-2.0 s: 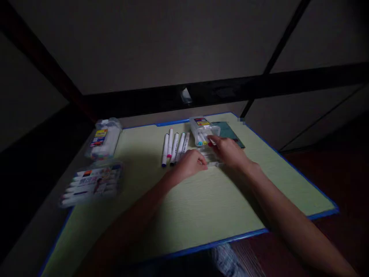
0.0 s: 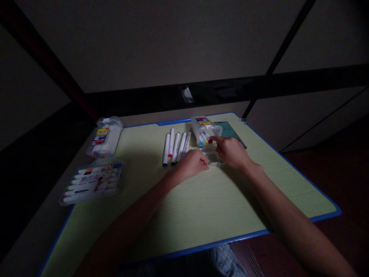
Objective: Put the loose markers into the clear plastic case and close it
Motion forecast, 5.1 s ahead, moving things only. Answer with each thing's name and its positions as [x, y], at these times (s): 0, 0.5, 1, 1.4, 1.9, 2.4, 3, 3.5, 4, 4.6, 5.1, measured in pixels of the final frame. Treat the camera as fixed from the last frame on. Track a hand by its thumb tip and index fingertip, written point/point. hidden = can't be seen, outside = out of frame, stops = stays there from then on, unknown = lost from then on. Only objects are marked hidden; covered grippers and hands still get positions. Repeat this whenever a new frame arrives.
white marker with dark blue cap: [167, 149] [167, 149] [167, 149] [167, 149] [167, 149] [167, 149] [167, 149] [166, 149] [165, 149] [163, 145] [165, 137]
left hand: [207, 167]/[209, 170] [207, 167]/[209, 170] [207, 167]/[208, 171] [203, 166]/[202, 169] [192, 148]/[191, 150] [170, 145]/[167, 148] [166, 149]/[164, 150] [168, 149]/[164, 151] [166, 149]/[163, 151] [164, 147]/[161, 147] [165, 140]/[164, 141]
right hand: [222, 149]/[210, 140] [220, 148]/[210, 138] [210, 147]/[212, 151] [192, 174]/[199, 176] [191, 174]/[200, 176] stops

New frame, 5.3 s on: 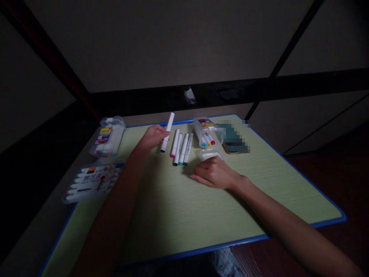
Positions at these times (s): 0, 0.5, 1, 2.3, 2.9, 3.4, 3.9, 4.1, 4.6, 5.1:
white marker with dark blue cap: [168, 132] [177, 131] [184, 134] [195, 140] [196, 141] [198, 142] [199, 143] stops
left hand: [169, 133]/[167, 133] [178, 132]/[180, 131] [185, 134]/[185, 134] [196, 140]/[197, 139] [196, 140]/[196, 140] [201, 140]/[198, 141] [202, 139]/[199, 141] [199, 139]/[199, 138] [201, 139]/[197, 141] [203, 140]/[201, 141]
right hand: [192, 177]/[200, 178] [193, 176]/[200, 177] [193, 174]/[200, 175] [201, 158]/[202, 155] [202, 157]/[198, 147] [201, 159]/[196, 146] [201, 160]/[196, 147] [202, 159]/[196, 146] [203, 159]/[196, 147] [204, 160]/[197, 149]

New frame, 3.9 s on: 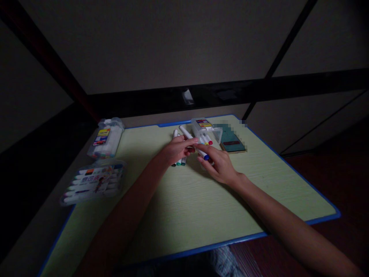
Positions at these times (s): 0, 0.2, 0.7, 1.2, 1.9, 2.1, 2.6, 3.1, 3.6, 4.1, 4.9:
white marker with dark blue cap: [194, 142] [195, 142] [194, 143] [196, 144] [204, 146] [211, 149] [223, 152] [218, 142] [216, 140] [214, 138] [213, 138]
left hand: [199, 139]/[197, 141] [197, 139]/[196, 139] [198, 139]/[195, 141] [201, 140]/[198, 141] [198, 134]/[203, 141] [196, 133]/[199, 143] [207, 155]/[209, 159] [208, 164]/[210, 166] stops
right hand: [199, 160]/[193, 147] [199, 159]/[194, 146] [201, 159]/[194, 147] [202, 160]/[195, 150] [208, 162]/[202, 153] [211, 163]/[209, 156] [219, 160]/[218, 154] [217, 149]/[216, 145] [216, 147]/[216, 143] [215, 145]/[215, 141] [214, 143]/[212, 139]

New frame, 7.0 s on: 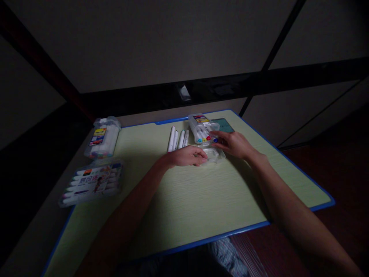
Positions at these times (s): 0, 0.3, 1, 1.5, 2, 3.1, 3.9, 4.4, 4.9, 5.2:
right hand: [213, 145]/[210, 134] [215, 143]/[213, 137] [215, 143]/[211, 136] [215, 143]/[210, 135] [217, 142]/[213, 135] [215, 141]/[212, 135] [204, 151]/[210, 155] [201, 156]/[207, 160] stops

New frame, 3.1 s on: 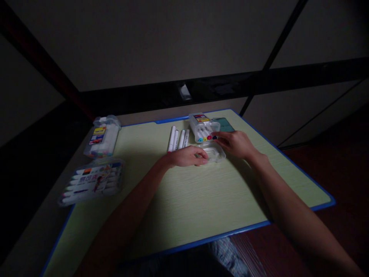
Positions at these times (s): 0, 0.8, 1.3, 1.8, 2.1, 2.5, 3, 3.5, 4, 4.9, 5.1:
left hand: [207, 164]/[208, 162] [206, 165]/[207, 164] [206, 164]/[206, 166] [207, 162]/[207, 162] [204, 160]/[206, 157] [193, 149]/[192, 145] [182, 150]/[181, 143] [173, 144]/[172, 139] [173, 145]/[173, 141] [174, 146]/[172, 140] [175, 145]/[172, 138]
right hand: [215, 141]/[213, 135] [204, 151]/[210, 155] [201, 156]/[207, 160] stops

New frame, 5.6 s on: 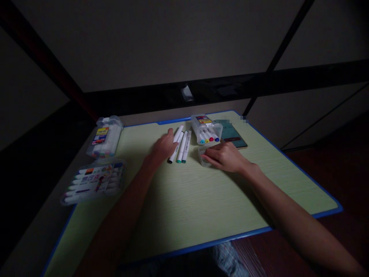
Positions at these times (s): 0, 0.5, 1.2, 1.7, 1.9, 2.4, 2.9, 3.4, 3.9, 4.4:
white marker with pink cap: [176, 135] [183, 125] [204, 128] [204, 144] [203, 144] [199, 140] [197, 141] [196, 147] [197, 155] [208, 153]
left hand: [176, 143]/[173, 133] [180, 133]/[180, 130] [187, 135]/[188, 132] [187, 137]/[190, 137] [187, 138]/[190, 137] [183, 136]/[187, 135] [182, 135]/[184, 136] [183, 141]/[186, 141] [187, 145]/[194, 148] [189, 150]/[194, 150]
right hand: [202, 157]/[209, 160] [203, 156]/[210, 160] [205, 150]/[206, 148] [212, 150]/[205, 139] [213, 151]/[205, 139] [209, 149]/[207, 144] [208, 152]/[206, 145] [205, 158]/[200, 151] [200, 162]/[190, 154] [208, 159]/[204, 156]

